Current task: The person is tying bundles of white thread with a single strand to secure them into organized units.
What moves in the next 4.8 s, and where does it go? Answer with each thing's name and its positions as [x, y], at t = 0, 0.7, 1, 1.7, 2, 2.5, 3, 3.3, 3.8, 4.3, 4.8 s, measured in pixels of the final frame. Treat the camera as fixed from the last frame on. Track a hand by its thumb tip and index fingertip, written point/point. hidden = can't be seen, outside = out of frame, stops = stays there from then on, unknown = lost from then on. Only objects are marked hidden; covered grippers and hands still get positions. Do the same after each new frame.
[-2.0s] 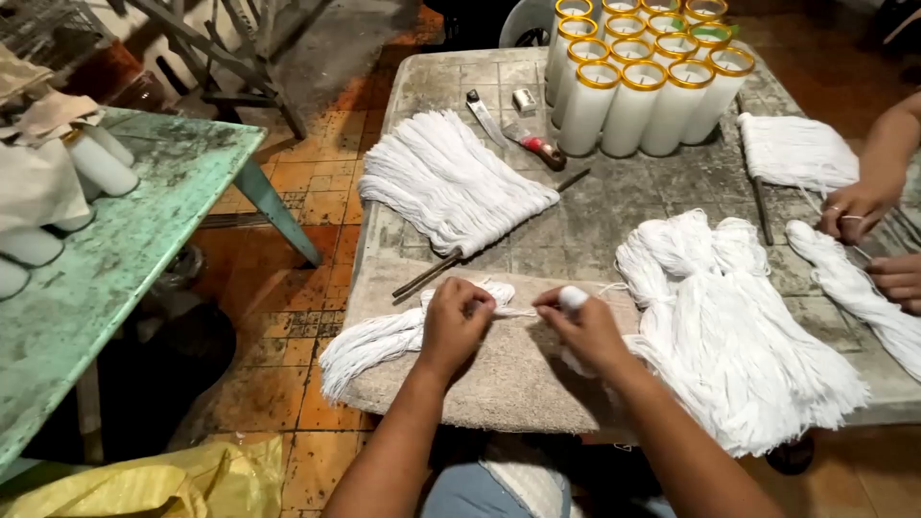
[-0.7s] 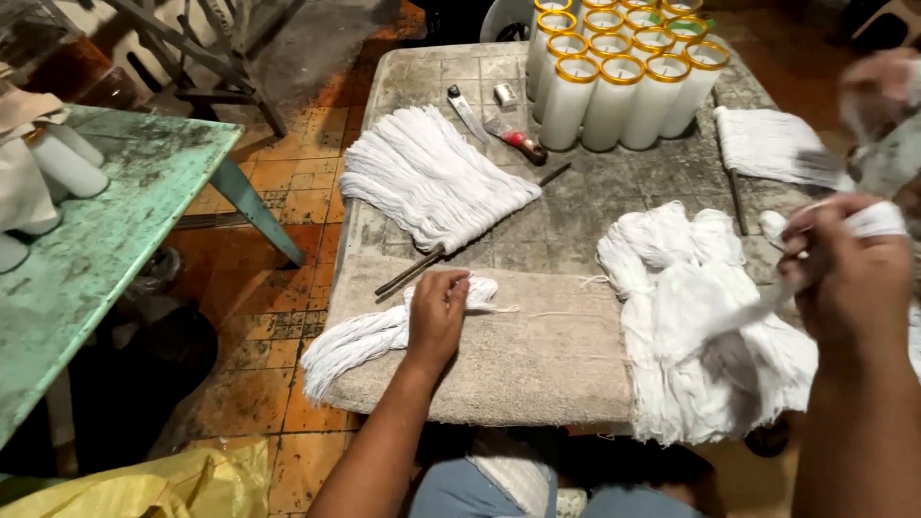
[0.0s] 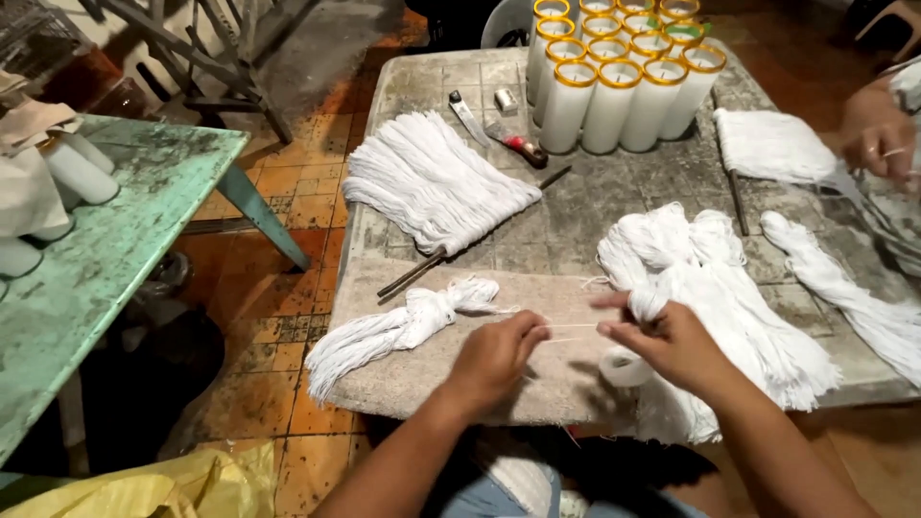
thin hank of white threads: [633, 345] [654, 359] [653, 361] [651, 360] [675, 355] [603, 353] [569, 399] [599, 350] [610, 352] [582, 380] [723, 342]
single white strand: [573, 327] [541, 352] [546, 353] [540, 357] [544, 357] [557, 350] [546, 365] [554, 341] [555, 350] [566, 355] hidden
left hand: [547, 330]/[546, 344] [459, 356]/[461, 355] [477, 363]/[472, 362] [458, 380]/[454, 378] [454, 376]/[452, 372] [572, 362]/[578, 327] [570, 378]/[570, 374] [546, 340]/[543, 336] [550, 353]/[546, 352] [552, 354]/[555, 348] [505, 355]/[509, 360]
right hand: [603, 330]/[591, 311] [677, 279]/[679, 292] [674, 280]/[675, 290] [675, 282]/[674, 311] [737, 285]/[725, 304] [567, 354]/[566, 341] [553, 361]/[534, 364] [558, 352]/[558, 352] [557, 355]/[559, 346] [602, 345]/[595, 363] [784, 292]/[793, 266]

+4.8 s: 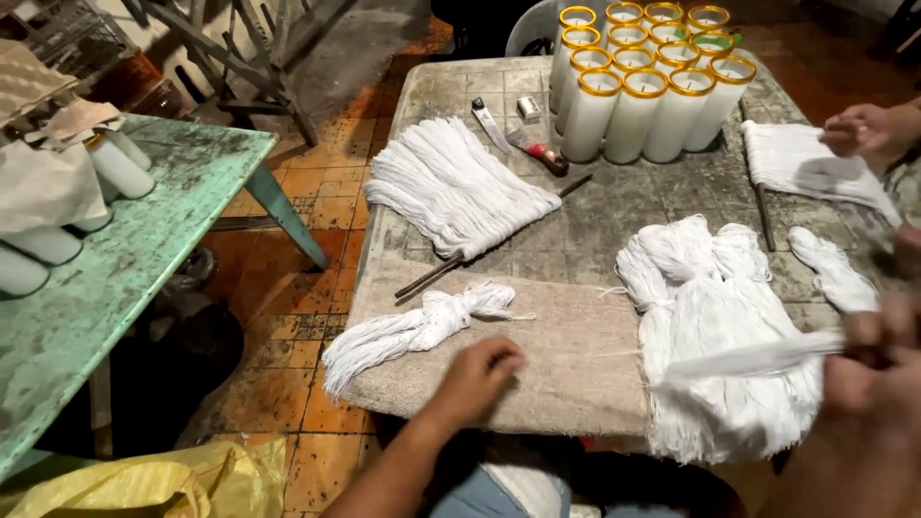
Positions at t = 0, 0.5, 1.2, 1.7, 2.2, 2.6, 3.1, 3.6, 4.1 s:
thin hank of white threads: [748, 360] [629, 355] [784, 335] [652, 376] [663, 380] [661, 381] [662, 382] [692, 369] [613, 360]
single white strand: hidden [503, 304] [553, 318] [595, 330] [552, 361] [557, 361] [552, 364] [561, 375] [563, 375]
left hand: [521, 361]/[525, 366] [502, 310]/[498, 308] [490, 295]/[492, 289] [542, 341]/[546, 356] [463, 348]/[462, 346] [476, 355]/[473, 355] [463, 369]/[458, 368] [485, 369]/[481, 360] [560, 362]/[565, 358]
right hand: [815, 311]/[826, 285] [506, 328]/[502, 302] [808, 241]/[841, 240] [670, 300]/[685, 347] [717, 306]/[720, 316] [711, 306]/[715, 315] [714, 308]/[715, 324] [717, 316]/[719, 312] [572, 355]/[574, 349]

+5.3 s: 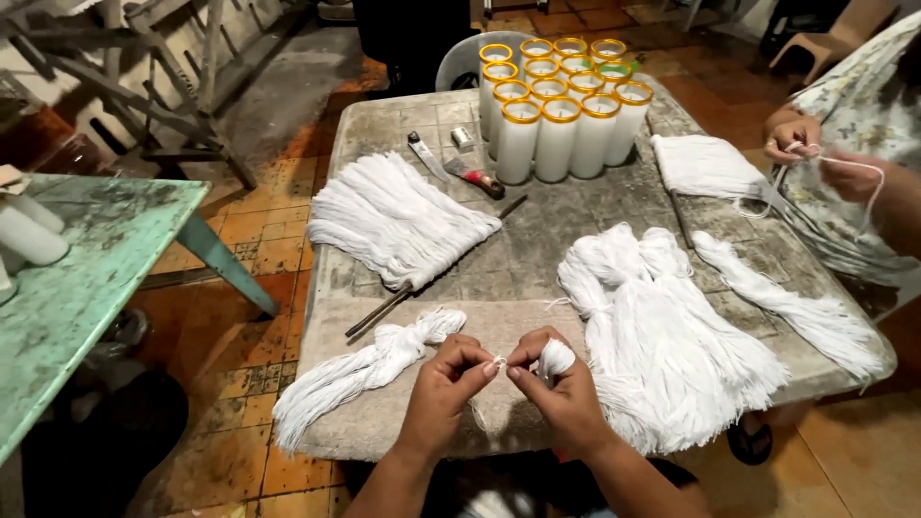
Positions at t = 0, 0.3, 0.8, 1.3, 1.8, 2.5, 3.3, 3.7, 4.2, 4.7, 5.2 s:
thin hank of white threads: [555, 360] [543, 377] [591, 374] [551, 305] [593, 369] [650, 340] [610, 393] [613, 389] [611, 392] [649, 373] [567, 372]
single white strand: hidden hidden hidden hidden [453, 338] [473, 354] [499, 374] [500, 373] [509, 372] [519, 383] [515, 363]
left hand: [496, 367]/[492, 371] [499, 369]/[499, 371] [501, 378]/[502, 384] [438, 336]/[435, 334] [438, 343]/[431, 324] [430, 334]/[423, 298] [409, 386]/[407, 394] [418, 389]/[412, 385] [440, 403]/[435, 400] [436, 405]/[434, 403] [515, 370]/[521, 355]
right hand: [509, 367]/[510, 364] [531, 351]/[532, 359] [578, 359]/[575, 294] [515, 315]/[509, 309] [462, 328]/[464, 322] [619, 327]/[623, 350] [644, 310]/[645, 316] [648, 310]/[654, 318] [639, 315]/[640, 319] [690, 288]/[713, 275] [517, 372]/[523, 331]

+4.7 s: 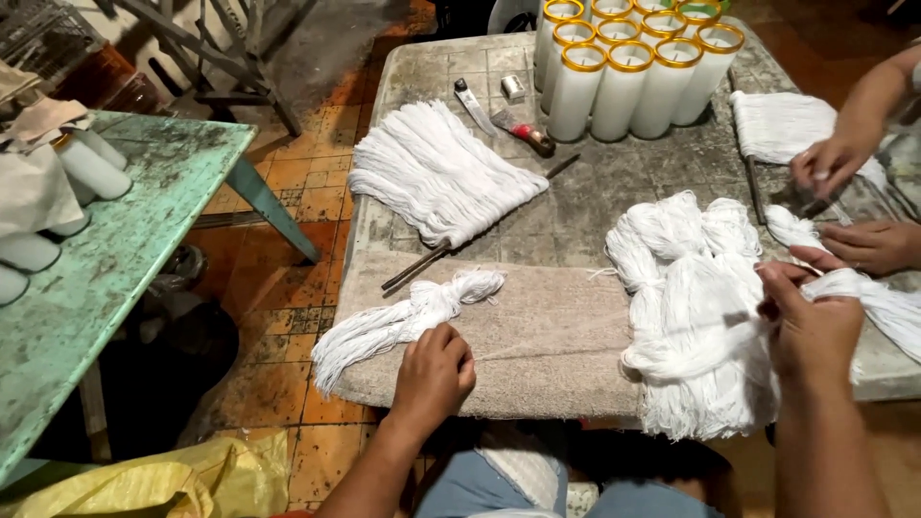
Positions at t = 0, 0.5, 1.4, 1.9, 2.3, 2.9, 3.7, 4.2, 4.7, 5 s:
thin hank of white threads: [698, 353] [610, 344] [598, 331] [602, 332] [582, 353] [700, 314] [638, 362] [610, 358] [594, 315] [630, 333]
single white strand: [554, 350] [554, 330] [545, 324] [545, 328] [560, 330] hidden hidden hidden hidden hidden
left hand: [467, 363]/[466, 360] [553, 337]/[561, 322] [540, 328]/[536, 319] [540, 331]/[539, 327] [541, 333]/[543, 326] [482, 295]/[473, 277] [469, 302]/[474, 290] [472, 301]/[474, 290] [478, 305]/[472, 289] [479, 305]/[472, 290]
right hand: [761, 266]/[791, 253] [555, 339]/[566, 298] [554, 331]/[549, 330] [553, 334]/[550, 328] [594, 312]/[582, 331] [755, 226]/[767, 224] [496, 295]/[494, 284] [486, 300]/[489, 288] [583, 247]/[584, 246] [586, 279]/[587, 270]

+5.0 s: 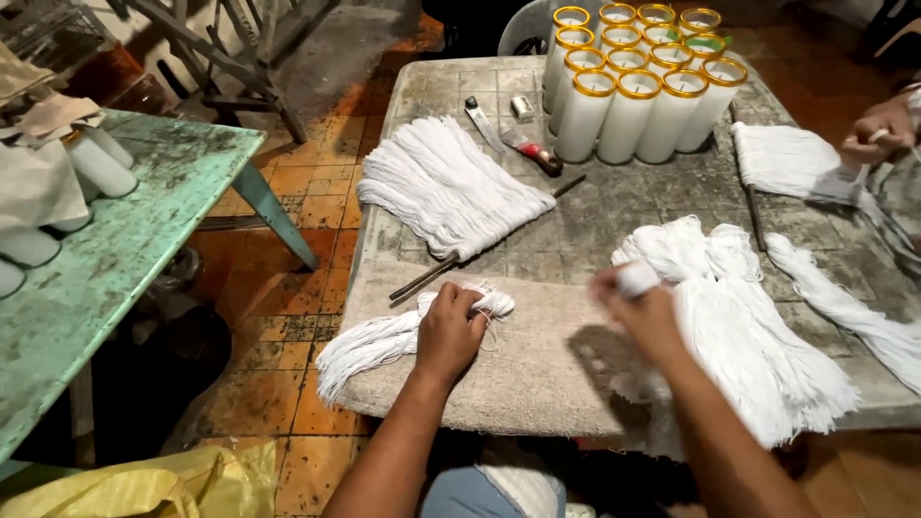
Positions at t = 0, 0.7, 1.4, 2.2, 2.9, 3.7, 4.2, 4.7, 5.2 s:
thin hank of white threads: [636, 353] [683, 332] [691, 339] [646, 346] [661, 397] [662, 400] [661, 406] [666, 407] [703, 386]
single white strand: hidden [576, 282] [568, 331] [556, 409] [553, 343] [555, 342] [555, 343] [563, 342] [563, 366]
left hand: [485, 318]/[479, 303] [480, 317]/[476, 299] [509, 318]/[514, 303] [573, 354]/[579, 363] [478, 359]/[475, 355] [477, 354]/[474, 354] [480, 348]/[477, 353] [496, 370]/[489, 367] [489, 366]/[488, 362]
right hand: [594, 297]/[595, 288] [728, 262]/[733, 253] [716, 307]/[718, 338] [607, 337]/[609, 356] [727, 313]/[728, 317] [717, 315]/[722, 320] [716, 317]/[720, 321] [730, 327]/[728, 324] [788, 325]/[793, 326]

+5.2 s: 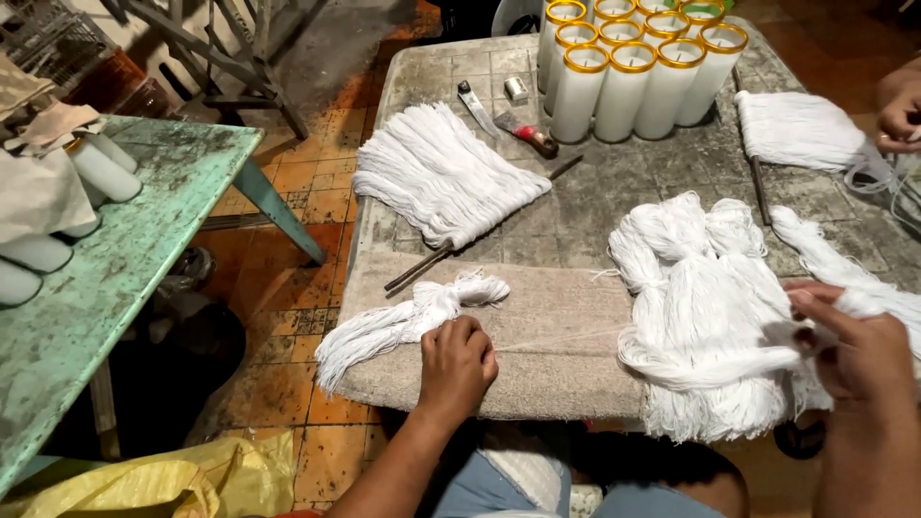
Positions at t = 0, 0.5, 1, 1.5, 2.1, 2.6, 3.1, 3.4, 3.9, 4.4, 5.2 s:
thin hank of white threads: [705, 366] [672, 340] [632, 343] [607, 339] [621, 335] [601, 363] [585, 386] [584, 377] [600, 319] [603, 348] [757, 348]
rod draped with white threads: [446, 177] [446, 177] [446, 177] [446, 177] [446, 177] [446, 177] [446, 177] [446, 177] [446, 177] [433, 156] [561, 256]
single white strand: [561, 350] [578, 352] [572, 343] [566, 332] [562, 335] [582, 338] hidden hidden hidden hidden hidden
left hand: [487, 352]/[486, 348] [539, 334]/[552, 313] [571, 351]/[570, 348] [557, 333]/[554, 334] [558, 338]/[554, 340] [564, 339]/[566, 335] [585, 371]/[602, 358] [576, 373]/[577, 365] [555, 317]/[561, 331] [422, 199]/[425, 190] [383, 209]/[402, 152]
right hand: [792, 300]/[798, 301] [632, 350]/[651, 329] [580, 348]/[577, 338] [567, 342]/[571, 341] [568, 336]/[571, 332] [609, 329]/[592, 326] [565, 415]/[543, 330] [567, 404]/[551, 344] [655, 291]/[626, 273] [711, 261]/[695, 265] outside/[907, 262]

